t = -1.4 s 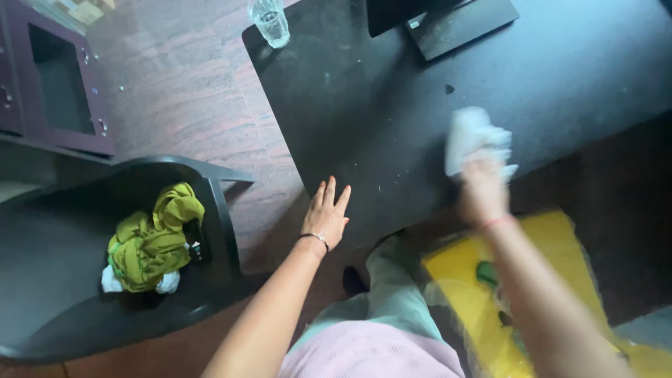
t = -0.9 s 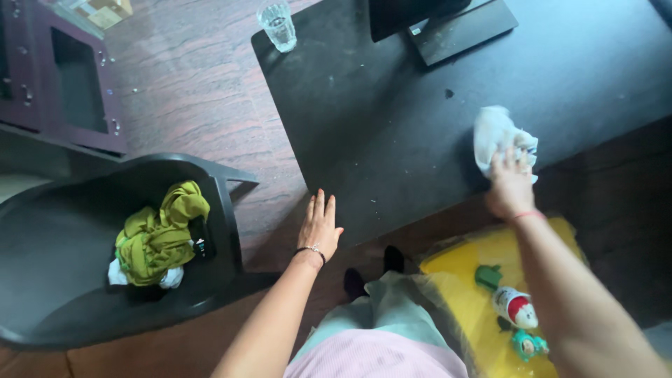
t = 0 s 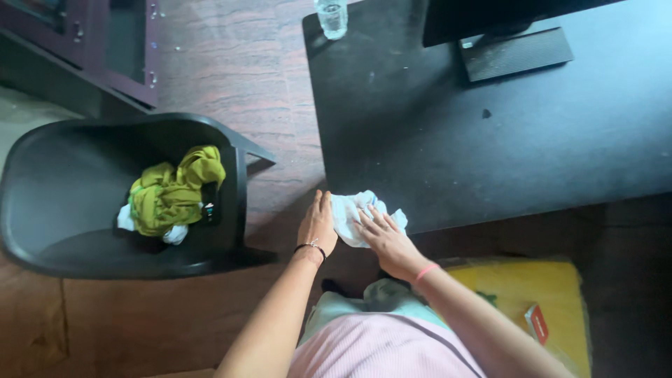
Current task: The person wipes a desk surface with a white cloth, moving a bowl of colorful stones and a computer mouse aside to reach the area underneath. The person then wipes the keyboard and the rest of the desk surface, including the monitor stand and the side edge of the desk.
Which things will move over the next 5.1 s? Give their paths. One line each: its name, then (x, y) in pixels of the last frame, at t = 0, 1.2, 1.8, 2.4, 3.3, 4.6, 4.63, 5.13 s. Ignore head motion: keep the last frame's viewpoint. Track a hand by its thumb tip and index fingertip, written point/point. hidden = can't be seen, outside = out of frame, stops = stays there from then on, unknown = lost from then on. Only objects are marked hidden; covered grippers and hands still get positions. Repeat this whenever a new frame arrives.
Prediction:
white cloth: (362, 217) (457, 157) (431, 148) (402, 156) (351, 234) (400, 165) (400, 166) (496, 179)
left hand: (325, 220)/(326, 191) (332, 215)/(330, 191) (331, 208)/(332, 205) (319, 192)/(322, 203) (318, 189)/(317, 199) (317, 202)/(306, 198) (317, 204)/(306, 198) (329, 200)/(310, 176)
right hand: (392, 244)/(366, 220) (443, 202)/(442, 167) (424, 188)/(412, 166) (399, 190)/(386, 173) (374, 248)/(356, 239) (402, 191)/(406, 154) (394, 193)/(396, 159) (490, 180)/(510, 162)

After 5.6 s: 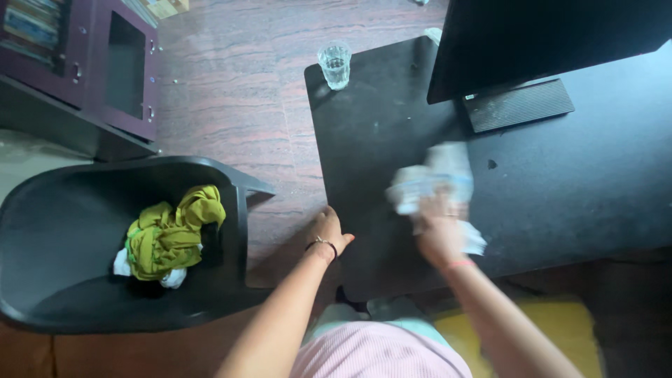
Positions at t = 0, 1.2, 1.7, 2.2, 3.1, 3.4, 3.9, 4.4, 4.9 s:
white cloth: (439, 189) (474, 164) (379, 199) (442, 157) (374, 195) (440, 127) (423, 126) (355, 185) (352, 166)
left hand: (351, 237)/(324, 207) (344, 217)/(324, 204) (353, 222)/(330, 195) (364, 225)/(333, 199) (360, 231)/(342, 205) (353, 229)/(324, 198) (351, 229)/(326, 207) (340, 235)/(326, 223) (339, 242)/(325, 234)
right hand: (428, 223)/(425, 199) (485, 184)/(475, 164) (388, 218)/(372, 194) (431, 176)/(431, 153) (389, 203)/(370, 187) (447, 139)/(449, 122) (431, 146)/(427, 130) (381, 186)/(355, 170) (357, 185)/(347, 163)

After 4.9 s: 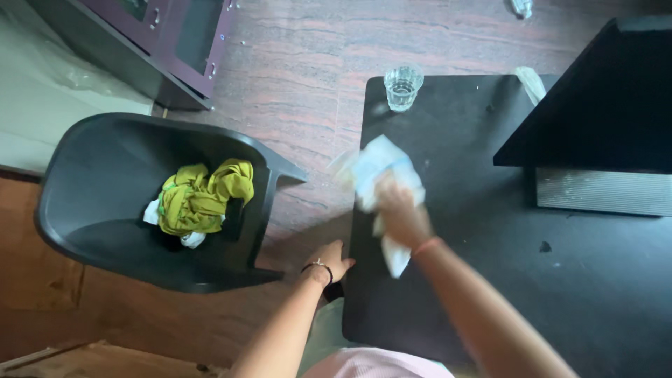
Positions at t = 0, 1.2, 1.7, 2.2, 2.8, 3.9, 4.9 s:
white cloth: (384, 187) (448, 167) (439, 219) (460, 291) (513, 308) (451, 293) (466, 309)
left hand: (353, 262)/(340, 248) (351, 264)/(338, 254) (324, 268)/(323, 255) (321, 279)/(320, 265) (342, 282)/(337, 259) (386, 310)/(383, 245) (376, 307)/(390, 248)
right hand: (386, 208)/(380, 183) (449, 201)/(444, 167) (433, 251)/(433, 213) (440, 312)/(445, 280) (482, 323)/(489, 307) (434, 342)/(436, 310) (518, 306)/(561, 276)

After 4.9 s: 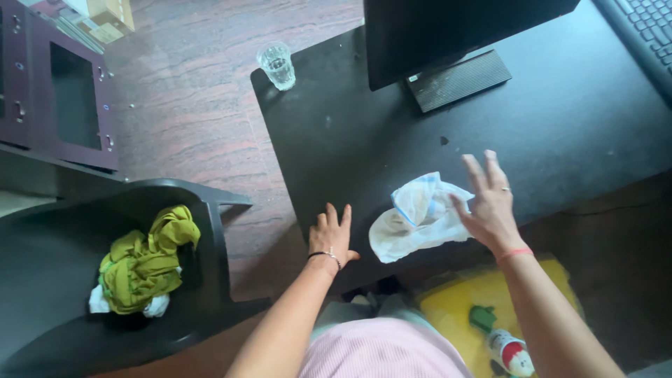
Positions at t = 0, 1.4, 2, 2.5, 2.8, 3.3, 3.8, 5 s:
white cloth: (420, 218) (470, 151) (484, 102) (543, 80) (441, 118) (622, 40) (617, 7) outside
black computer monitor: (457, 31) (457, 31) (457, 31) (457, 31) (457, 31) (457, 31) (496, 5) outside
left hand: (356, 259)/(346, 205) (378, 217)/(361, 165) (399, 205)/(372, 153) (403, 207)/(376, 151) (401, 209)/(373, 152) (395, 107)/(357, 74) (393, 80)/(383, 68) (410, 64)/(383, 56)
right hand: (454, 196)/(469, 158) (453, 167)/(459, 144) (470, 115)/(467, 91) (510, 87)/(514, 56) (436, 140)/(417, 123) (642, 20)/(625, 26) outside outside

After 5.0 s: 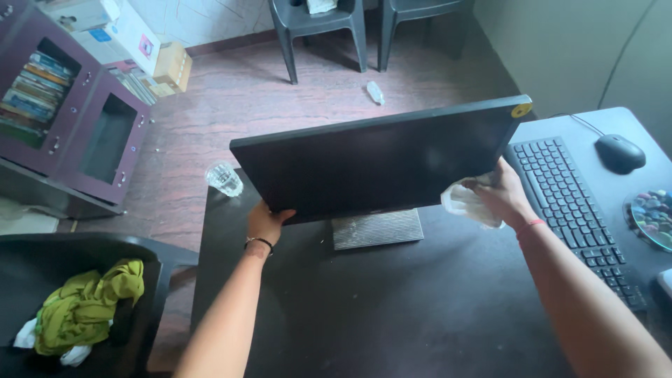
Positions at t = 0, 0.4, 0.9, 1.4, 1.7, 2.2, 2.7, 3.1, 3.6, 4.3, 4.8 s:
white cloth: (472, 201) (470, 203) (466, 190) (469, 189) (476, 189) (478, 185) (446, 209) (365, 252) (334, 280) (331, 284) (325, 264)
black computer monitor: (383, 166) (385, 163) (378, 153) (380, 152) (387, 154) (393, 150) (380, 167) stops
left hand: (295, 209)/(279, 195) (297, 203)/(283, 191) (297, 197)/(285, 187) (295, 198)/(285, 188) (301, 204)/(293, 192) (307, 202)/(297, 190) (296, 214)/(290, 200) (256, 242)/(253, 234) (223, 267)/(222, 258) (203, 305)/(219, 259) (196, 307)/(216, 262)
right hand: (467, 185)/(475, 157) (466, 184)/(474, 158) (467, 175)/(473, 149) (469, 173)/(475, 150) (478, 172)/(485, 147) (477, 171)/(492, 143) (451, 186)/(477, 175) (371, 237)/(381, 222) (344, 272)/(342, 266) (320, 280)/(354, 276) (326, 271)/(334, 252)

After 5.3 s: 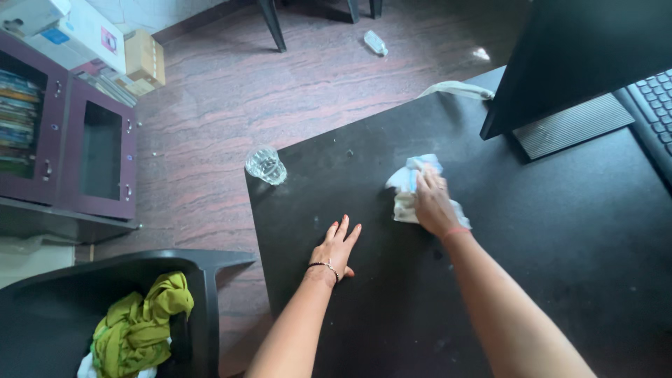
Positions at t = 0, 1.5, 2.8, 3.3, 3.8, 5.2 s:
white cloth: (420, 191) (430, 147) (392, 147) (405, 145) (458, 147) (374, 212)
left hand: (349, 277)/(360, 224) (347, 276)/(346, 215) (368, 270)/(366, 209) (369, 269)/(369, 206) (370, 271)/(368, 209) (346, 238)/(326, 218)
right hand: (420, 197)/(421, 175) (438, 156)/(437, 141) (400, 149)/(389, 132) (402, 159)/(400, 140) (444, 151)/(456, 126) (382, 221)/(372, 198)

